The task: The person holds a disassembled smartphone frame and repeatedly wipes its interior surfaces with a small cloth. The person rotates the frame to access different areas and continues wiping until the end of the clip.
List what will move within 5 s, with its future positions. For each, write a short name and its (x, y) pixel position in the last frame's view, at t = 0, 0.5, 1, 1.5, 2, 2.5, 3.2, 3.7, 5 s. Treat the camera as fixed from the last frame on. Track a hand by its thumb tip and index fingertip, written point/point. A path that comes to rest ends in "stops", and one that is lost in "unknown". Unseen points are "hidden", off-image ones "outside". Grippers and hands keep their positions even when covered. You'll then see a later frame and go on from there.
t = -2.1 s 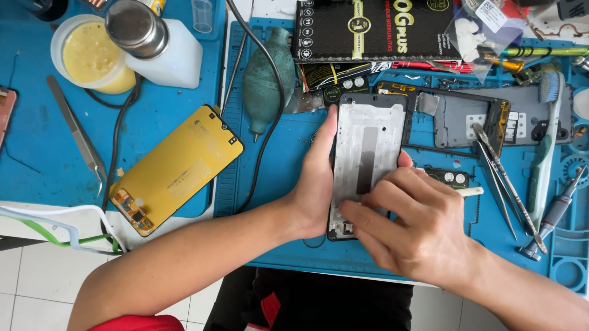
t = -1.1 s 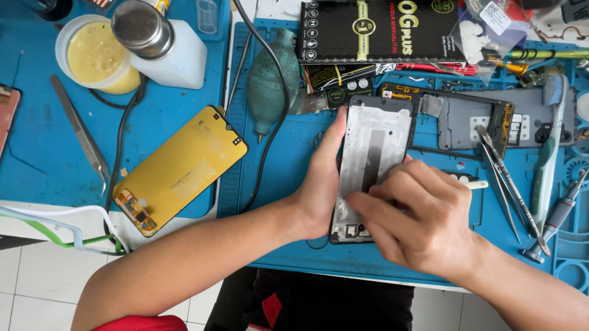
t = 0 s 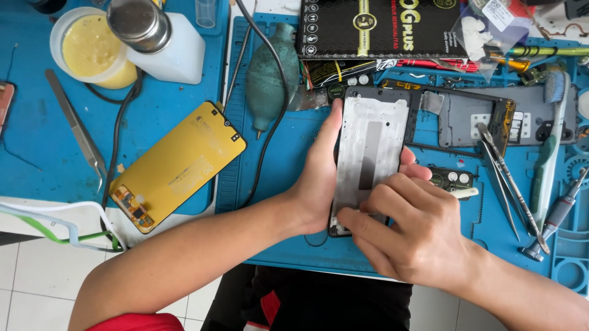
silver and black smartphone frame: (370, 161) (364, 160) (356, 150) (365, 154) (376, 164) (366, 155) (387, 192) (384, 198) (379, 196)
thin white-handled craft knife: (461, 193) (475, 190) (469, 195) (494, 189) (488, 161) (524, 151) (504, 163) (490, 171) (550, 191)
left hand: (337, 99)/(410, 163) (325, 100)/(405, 150) (307, 99)/(398, 142) (320, 96)/(407, 148) (337, 101)/(431, 165) (310, 87)/(426, 141) (365, 123)/(438, 200) (373, 129)/(426, 202) (366, 124)/(422, 198)
right hand: (356, 214)/(344, 214) (373, 200)/(356, 203) (363, 208)/(348, 209) (384, 186)/(371, 182) (456, 144)/(460, 138) (498, 137)/(503, 112) (464, 146)/(446, 145) (440, 149)/(428, 149) (429, 160)/(418, 155)

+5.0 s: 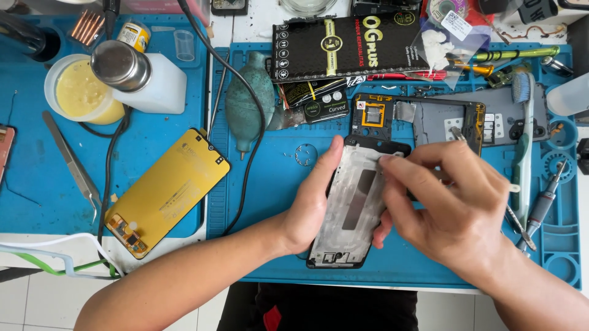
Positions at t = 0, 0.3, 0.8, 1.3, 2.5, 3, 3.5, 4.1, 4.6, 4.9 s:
thin white-handled craft knife: (512, 188) (510, 186) (507, 190) (495, 191) (506, 190) (504, 188) (493, 190) (499, 187) (489, 188) (493, 188)
left hand: (337, 137)/(396, 203) (337, 136)/(394, 204) (336, 137)/(401, 198) (336, 137)/(396, 194) (337, 139)/(390, 214) (344, 145)/(392, 224) (346, 144)/(397, 214) (344, 139)/(390, 221) (339, 135)/(399, 193) (339, 134)/(400, 197)
right hand: (400, 166)/(389, 162) (396, 164)/(384, 162) (393, 172)/(382, 168) (379, 177)/(373, 174) (394, 166)/(384, 164) (397, 162)/(383, 163) (379, 175)/(374, 170) (386, 167)/(377, 164) (374, 174)/(369, 168) (381, 170)/(376, 165)

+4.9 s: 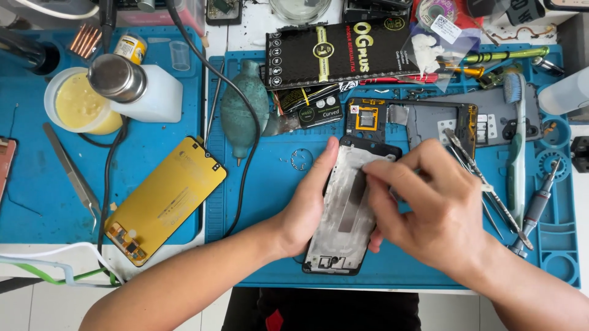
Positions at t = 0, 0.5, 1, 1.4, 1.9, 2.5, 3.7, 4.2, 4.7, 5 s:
silver and black smartphone frame: (352, 207) (354, 209) (347, 206) (345, 206) (354, 209) (348, 212) (347, 214) (351, 213) (347, 196) (347, 199)
thin white-handled craft knife: (486, 188) (496, 188) (459, 199) (460, 200) (500, 190) (469, 202) (469, 204) (482, 199) (447, 127) (452, 152)
left hand: (334, 138)/(396, 198) (338, 143)/(388, 217) (336, 139)/(382, 173) (335, 138)/(381, 173) (340, 144)/(389, 218) (344, 148)/(392, 181) (351, 141)/(391, 192) (346, 142)/(389, 216) (306, 128)/(396, 190) (310, 130)/(397, 194)
right hand: (375, 173)/(370, 167) (385, 162)/(380, 159) (355, 196)/(349, 194) (354, 201)/(349, 197) (391, 163)/(385, 162) (357, 195)/(354, 187) (356, 194)/(357, 189) (366, 193)/(364, 189) (448, 128)/(438, 119) (434, 146)/(428, 151)

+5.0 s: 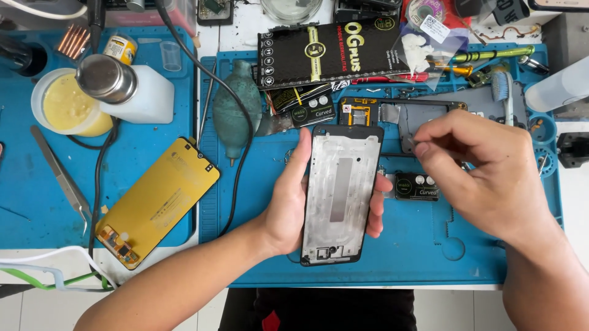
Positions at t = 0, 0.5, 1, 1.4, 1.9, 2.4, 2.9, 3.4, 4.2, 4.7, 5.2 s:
silver and black smartphone frame: (340, 196) (343, 198) (341, 197) (345, 201) (347, 207) (344, 206) (342, 198) (345, 202) (345, 205) stops
thin white-handled craft knife: (442, 149) (442, 154) (442, 152) (448, 155) (457, 160) (450, 161) (457, 161) (467, 148) (466, 142) (468, 142) hidden
left hand: (303, 129)/(389, 191) (308, 131)/(390, 193) (306, 130)/(389, 191) (316, 137)/(392, 195) (324, 143)/(383, 215) (322, 142)/(380, 222) (314, 133)/(378, 203) (315, 133)/(389, 201) (349, 206)/(394, 204) (364, 179)/(392, 208) (322, 133)/(383, 208)
right hand: (424, 143)/(419, 148) (410, 149)/(407, 150) (393, 163)/(418, 167) (379, 166)/(389, 142) (355, 179)/(356, 175) (363, 173)/(363, 176) (393, 178)/(390, 189) (431, 125)/(447, 132) (441, 132)/(443, 111) (435, 132)/(446, 117) (357, 161)/(384, 139)

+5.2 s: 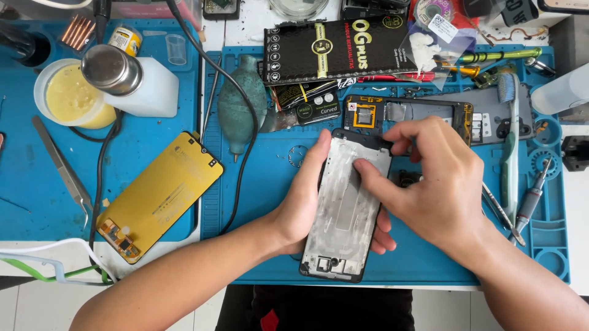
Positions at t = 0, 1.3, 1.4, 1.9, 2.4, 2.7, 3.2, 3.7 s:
thin white-handled craft knife: hidden hidden hidden (497, 153) (495, 150) (502, 150) (508, 147) (508, 146)
right hand: (362, 161)/(390, 138) (400, 148)/(417, 159) (415, 143)/(437, 167) (440, 152)/(428, 142) (432, 160)/(443, 154) (434, 160)/(450, 137) (439, 155)/(449, 112) (437, 150)/(449, 107)

